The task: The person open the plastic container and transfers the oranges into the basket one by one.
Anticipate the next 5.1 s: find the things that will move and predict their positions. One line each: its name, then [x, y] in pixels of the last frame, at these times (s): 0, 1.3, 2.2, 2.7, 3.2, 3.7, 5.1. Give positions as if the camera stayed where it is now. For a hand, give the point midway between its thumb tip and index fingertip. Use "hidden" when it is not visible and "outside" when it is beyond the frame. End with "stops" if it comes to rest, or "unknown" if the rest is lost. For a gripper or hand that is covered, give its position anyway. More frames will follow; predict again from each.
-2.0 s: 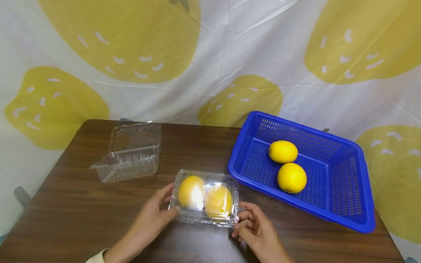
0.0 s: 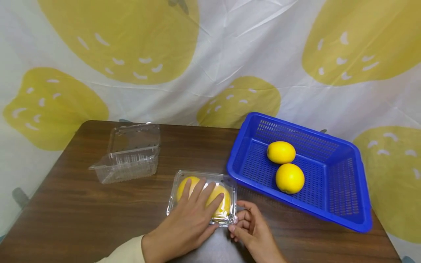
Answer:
left hand: [223, 206] [229, 204] [229, 202] [228, 200] [231, 203] [223, 201] [198, 207]

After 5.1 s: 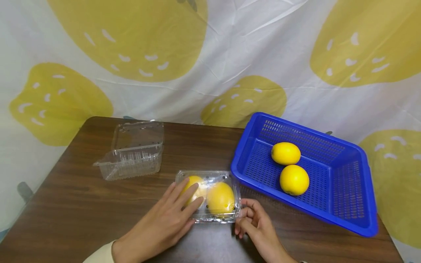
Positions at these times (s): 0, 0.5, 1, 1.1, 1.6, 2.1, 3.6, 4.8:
clear plastic clamshell container: [207, 197] [207, 196] [207, 196] [207, 196] [207, 196] [207, 196] [204, 195] [198, 188]
left hand: [202, 206] [198, 206] [195, 205] [194, 204] [191, 205] [190, 206] [184, 196] [169, 170]
right hand: [238, 206] [237, 204] [237, 204] [237, 204] [237, 204] [237, 204] [233, 204] [229, 203]

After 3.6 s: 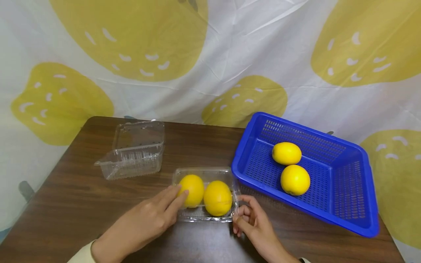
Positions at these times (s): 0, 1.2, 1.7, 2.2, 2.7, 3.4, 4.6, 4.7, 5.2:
clear plastic clamshell container: [205, 194] [199, 188] [198, 183] stops
orange: [218, 198] [218, 198] [218, 198] [218, 198] [218, 198] [218, 198] [205, 193] stops
left hand: [184, 196] [170, 170] [178, 174] [176, 185] [178, 192] stops
right hand: [234, 204] [230, 203] [230, 203] [229, 203] [230, 203] [227, 201] [212, 192] stops

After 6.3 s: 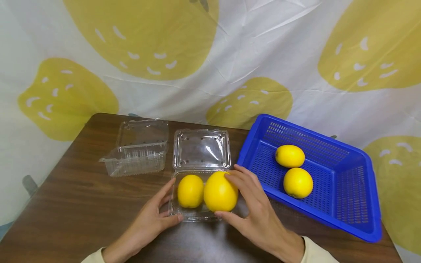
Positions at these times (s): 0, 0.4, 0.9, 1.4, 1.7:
orange: [221, 192] [225, 188] [239, 172] [249, 164] [255, 161]
right hand: [221, 191] [226, 186] [238, 172] [249, 164] [254, 160]

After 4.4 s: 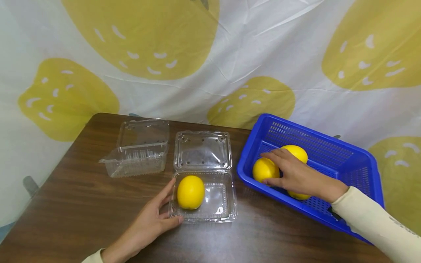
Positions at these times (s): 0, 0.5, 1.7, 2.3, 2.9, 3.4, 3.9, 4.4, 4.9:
right hand: [261, 166] [261, 153] [239, 169] [221, 179] [209, 183] [201, 190] [198, 190] [191, 191] [190, 194]

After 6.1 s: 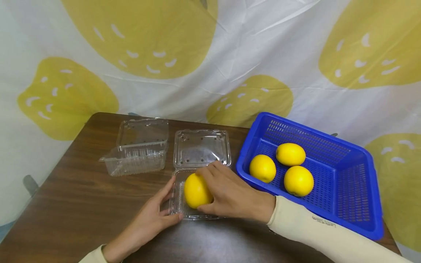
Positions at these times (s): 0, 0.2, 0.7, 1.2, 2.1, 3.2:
orange: [199, 191] [200, 191] [204, 186] [213, 172] [241, 151] hidden
right hand: [200, 189] [202, 189] [206, 183] [215, 171] [243, 151] unknown

